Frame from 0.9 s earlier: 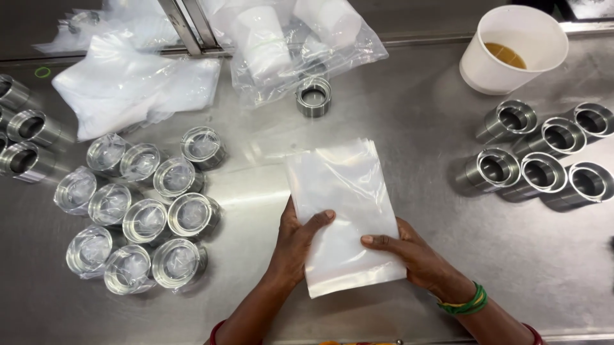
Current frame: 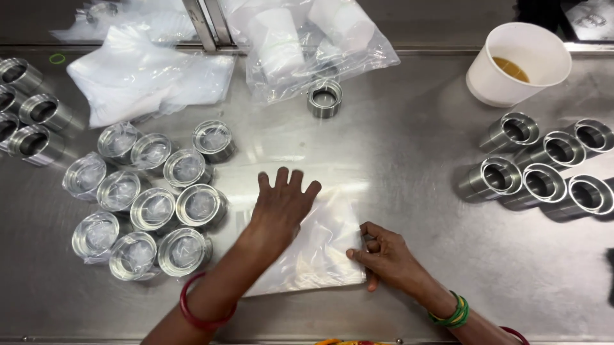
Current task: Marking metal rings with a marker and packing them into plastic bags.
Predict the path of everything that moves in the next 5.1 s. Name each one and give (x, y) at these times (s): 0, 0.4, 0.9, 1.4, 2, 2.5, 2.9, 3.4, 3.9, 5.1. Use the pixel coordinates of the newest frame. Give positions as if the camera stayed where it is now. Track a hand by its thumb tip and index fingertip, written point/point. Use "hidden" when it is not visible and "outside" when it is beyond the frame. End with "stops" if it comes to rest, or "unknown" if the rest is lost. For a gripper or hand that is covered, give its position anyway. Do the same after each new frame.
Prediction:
stack of clear plastic bags: (305, 244) (297, 252) stops
short steel ring: (324, 99) (324, 99) (322, 94) (342, 134) (385, 227) (364, 237) (350, 256) (336, 224) (348, 230) (284, 212)
short steel ring: (326, 69) (326, 69) (330, 88) (333, 105) (350, 142) stops
shiny steel ring: (495, 178) (495, 178) (495, 178) (495, 178) (495, 178) (495, 178) (495, 178) (495, 178) (495, 178) (394, 216)
small clear plastic bag: hidden hidden hidden hidden (344, 246) (348, 250) (347, 261) (339, 228) (347, 231) (284, 212)
left hand: (290, 214)/(314, 187) (374, 283)/(350, 255) (353, 249)/(348, 248) (351, 249)/(335, 251) (346, 241)/(349, 250) (350, 238)/(345, 244) (344, 253)/(338, 246) (333, 229)/(319, 218) (378, 273)/(360, 240) (353, 259)/(341, 261)
right hand: (348, 251)/(351, 243) (378, 184)/(383, 180) (298, 114)/(324, 67) (324, 137)/(337, 103) (381, 234)/(370, 192) (361, 242)/(361, 214) (342, 271)/(339, 239) (375, 241)/(348, 240) (358, 212)/(359, 194) (377, 253)/(374, 202)

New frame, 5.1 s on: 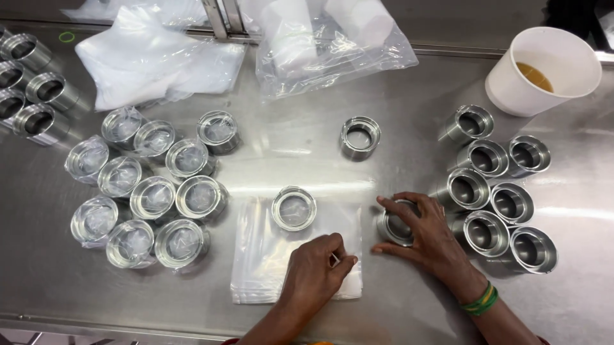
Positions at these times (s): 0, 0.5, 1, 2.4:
shiny steel ring: (399, 222) (369, 245) (369, 258) (354, 202)
small clear plastic bag: hidden (338, 230) (355, 246) (361, 192)
left hand: (351, 259)/(338, 260) (345, 234)/(342, 243) (352, 224)/(347, 237) (359, 275)/(350, 244)
right hand: (375, 255)/(378, 202) (360, 244)/(362, 209) (343, 269)/(350, 215) (350, 165)/(358, 161)

